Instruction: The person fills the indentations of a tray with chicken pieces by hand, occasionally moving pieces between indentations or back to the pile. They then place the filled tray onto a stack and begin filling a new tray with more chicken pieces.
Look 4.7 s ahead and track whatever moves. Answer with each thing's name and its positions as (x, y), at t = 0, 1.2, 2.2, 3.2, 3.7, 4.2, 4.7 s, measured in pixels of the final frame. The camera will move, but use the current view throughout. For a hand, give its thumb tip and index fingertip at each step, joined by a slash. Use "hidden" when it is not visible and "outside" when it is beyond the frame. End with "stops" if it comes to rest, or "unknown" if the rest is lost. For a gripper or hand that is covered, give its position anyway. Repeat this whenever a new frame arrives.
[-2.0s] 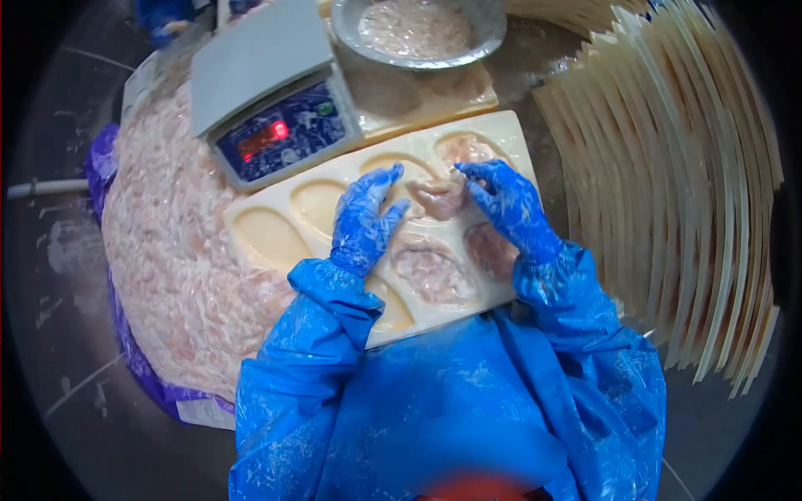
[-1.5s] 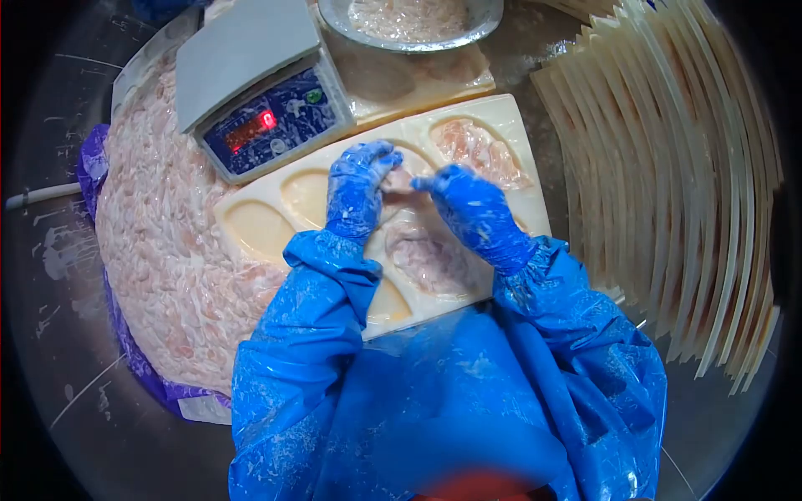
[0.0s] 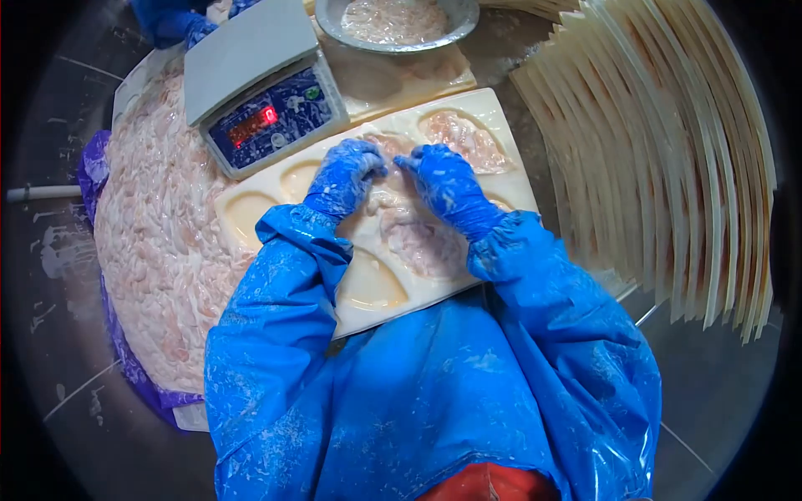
raw chicken piece: hidden (296, 306) (345, 280) (342, 181) (334, 197) (322, 188) (322, 188)
left hand: (377, 176)/(381, 172) (367, 269)/(363, 249) (344, 285)/(339, 266) (328, 212)/(323, 205) (324, 190)/(325, 172) (315, 261)/(302, 228) (347, 301)/(350, 285)
right hand: (413, 174)/(402, 161) (432, 244)/(414, 229) (372, 291)/(359, 279) (337, 148)/(334, 137) (367, 234)/(346, 219) (361, 249)/(339, 230) (370, 274)/(342, 242)

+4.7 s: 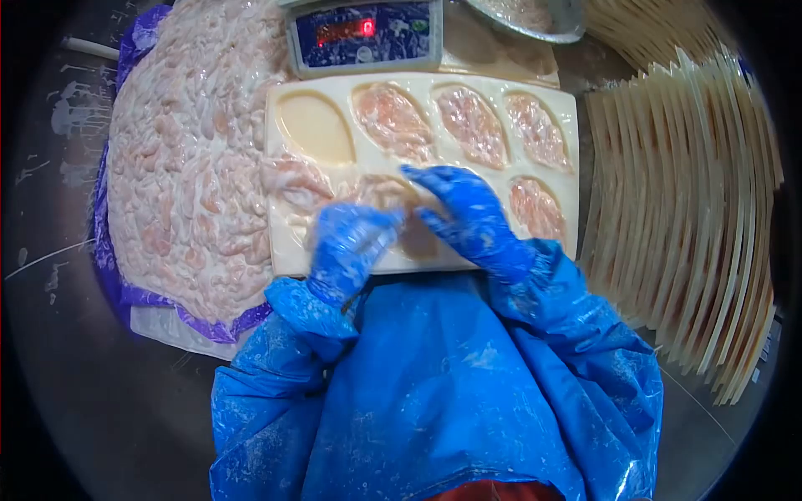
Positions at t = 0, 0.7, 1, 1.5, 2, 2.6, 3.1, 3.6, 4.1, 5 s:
raw chicken piece: (381, 199) (384, 213) (384, 205) (407, 227) (396, 211) (384, 215) stops
raw chicken piece: (347, 214) (347, 214) (347, 214) (347, 214) (347, 214) (319, 203) (317, 128) stops
raw chicken piece: (297, 182) (297, 182) (297, 182) (297, 182) (297, 182) (297, 182) (297, 182) (301, 182) (315, 240) (315, 217)
left hand: (385, 234)/(399, 216) (393, 263)/(390, 237) (373, 224)/(385, 204) (388, 205)/(399, 189) (400, 228)/(405, 220) (315, 185)/(315, 167) (307, 120)/(307, 100) (319, 189)/(304, 145) (314, 250)/(311, 242) (319, 226)/(291, 178)
right hand: (423, 212)/(411, 167) (423, 257)/(405, 240) (395, 238)/(389, 223) (438, 275)/(418, 256) (436, 266)/(425, 255) (341, 149)/(329, 140) (333, 177)/(327, 171) (414, 150)/(392, 134) (327, 229)/(297, 226) (439, 159)/(424, 147)

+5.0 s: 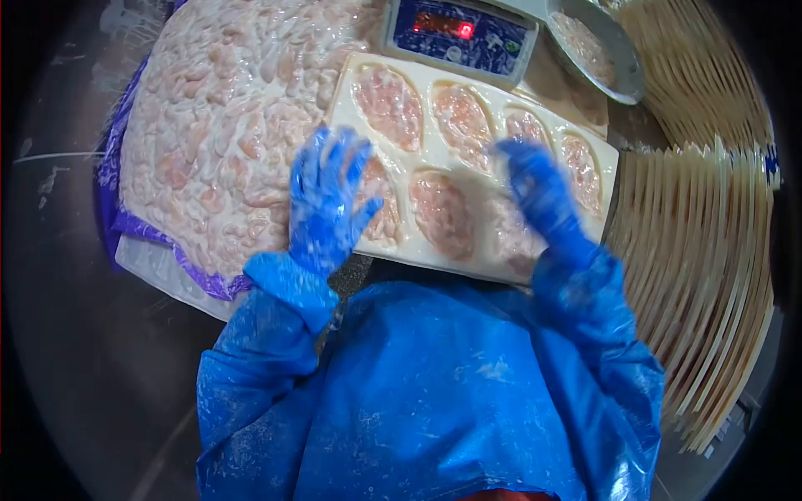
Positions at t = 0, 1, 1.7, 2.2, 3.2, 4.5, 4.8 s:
raw chicken piece: (464, 125) (464, 125) (445, 91) hidden hidden hidden hidden
raw chicken piece: (441, 214) (441, 214) (413, 184) hidden hidden hidden hidden
raw chicken piece: (388, 106) (388, 106) (363, 68) hidden hidden hidden hidden
raw chicken piece: (375, 204) (375, 204) (315, 145) hidden hidden hidden hidden
raw chicken strip: hidden hidden hidden hidden hidden (566, 149) (576, 180)
left hand: (377, 200)/(367, 143) (515, 250)/(537, 199) (242, 74)/(269, 66) (422, 124)/(418, 90) (292, 93)/(290, 81) (542, 175)/(548, 164) (542, 170)/(549, 153)
right hand: (508, 172)/(498, 157) (606, 137)/(606, 141) (613, 287)/(601, 270) unknown

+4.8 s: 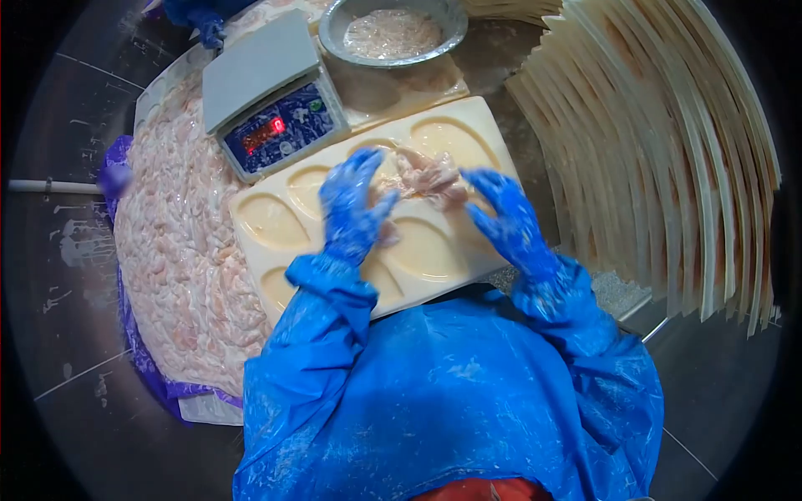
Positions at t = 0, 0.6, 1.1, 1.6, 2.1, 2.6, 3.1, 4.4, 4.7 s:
raw chicken strip: (432, 173) (460, 164) (467, 126) (468, 137) (460, 131) (463, 147) (459, 146) (452, 150) (452, 150)
raw chicken piece: (420, 188) (420, 188) (420, 188) (420, 188) (420, 188) (420, 188) (420, 188) (420, 188) (427, 203)
small chicken scrap: hidden hidden hidden hidden (497, 191) (497, 191) (497, 191) (447, 263) (448, 266)
left hand: (392, 192)/(387, 174) (436, 169)/(432, 140) (433, 100)/(429, 77) (464, 164)/(467, 148) (447, 147)/(447, 128) (444, 142)/(443, 124) (432, 119)/(433, 104) (385, 208)/(382, 189) (420, 210)/(421, 183)
right hand: (464, 210)/(456, 177) (477, 160)/(473, 134) (490, 158)/(486, 155) (489, 172)/(494, 151) (495, 150)/(479, 138) (482, 162)/(483, 131) (529, 163)/(525, 147) (463, 260)/(448, 236) (432, 209)/(428, 198)

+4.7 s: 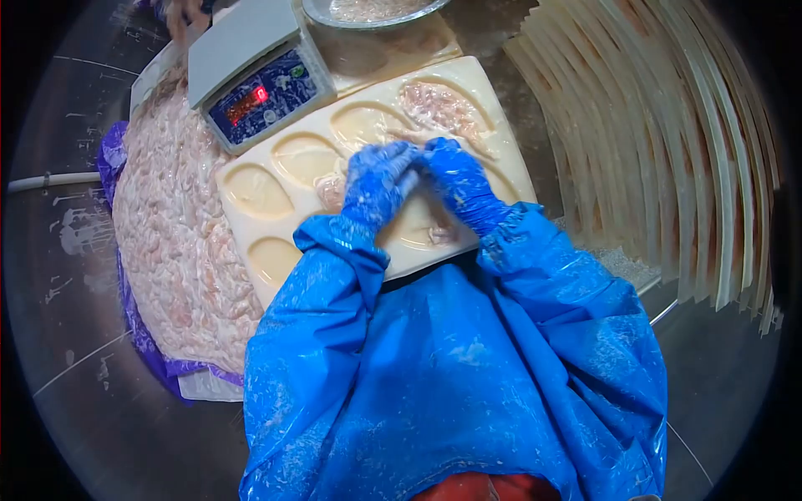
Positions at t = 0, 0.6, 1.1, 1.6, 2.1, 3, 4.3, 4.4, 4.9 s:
raw chicken piece: (415, 165) (491, 200) (493, 191) (474, 182) stops
raw chicken piece: (331, 190) (331, 190) (331, 190) (331, 190) (331, 190) (331, 190) (364, 224) (357, 227) (369, 133)
left hand: (407, 173)/(408, 144) (475, 207)/(481, 192) (457, 198)/(463, 167) (479, 253)/(483, 202) (455, 149)/(455, 106) (409, 226)/(405, 183) (343, 234)/(340, 218) (342, 235)/(336, 221) (366, 141)/(352, 120)
right hand: (421, 172)/(417, 161) (514, 210)/(507, 185) (539, 228)/(533, 213) (499, 177)/(492, 155) (484, 137)/(475, 127) (447, 235)/(427, 226) (374, 198)/(356, 188) (396, 192)/(379, 183) (487, 127)/(477, 103)

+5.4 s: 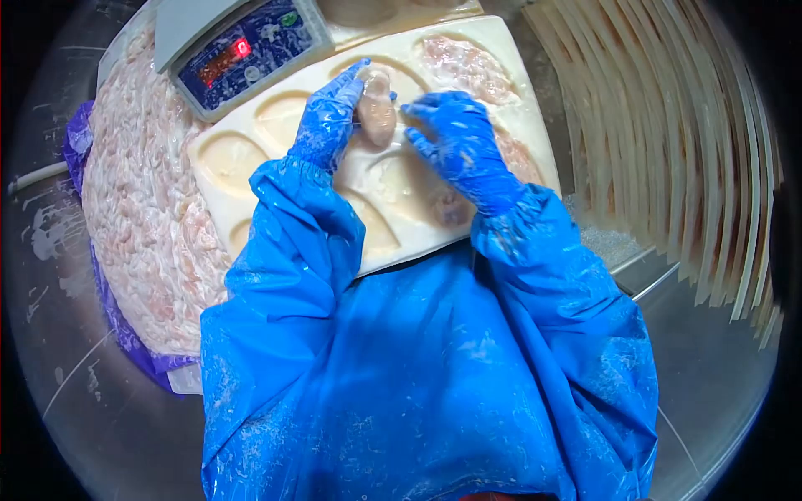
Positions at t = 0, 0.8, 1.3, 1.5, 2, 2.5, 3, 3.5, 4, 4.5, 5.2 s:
raw chicken piece: (376, 110) (387, 99) (391, 97) (386, 92) (391, 96) (370, 87) stops
small chicken scrap: (451, 207) (451, 207) (451, 207) (451, 207) (451, 207) (451, 207) (418, 93) (415, 113) hidden hidden hidden
left hand: (364, 81)/(370, 66) (374, 103)/(372, 75) (386, 114)/(389, 95) (395, 107)/(390, 76) (373, 98)/(358, 58) (386, 139)/(386, 102) (390, 136)/(391, 102) (392, 144)/(399, 105) (471, 130)/(453, 66) (196, 237)/(172, 224) (243, 180)/(220, 140)
right hand: (408, 135)/(401, 103) (412, 122)/(405, 90) (405, 116)/(405, 101) (398, 102)/(399, 85) (464, 103)/(464, 102) (475, 183)/(457, 159) (427, 117)/(422, 77) (430, 127)/(421, 114) (502, 152)/(496, 141) (488, 173)/(479, 156) (393, 207)/(377, 191)

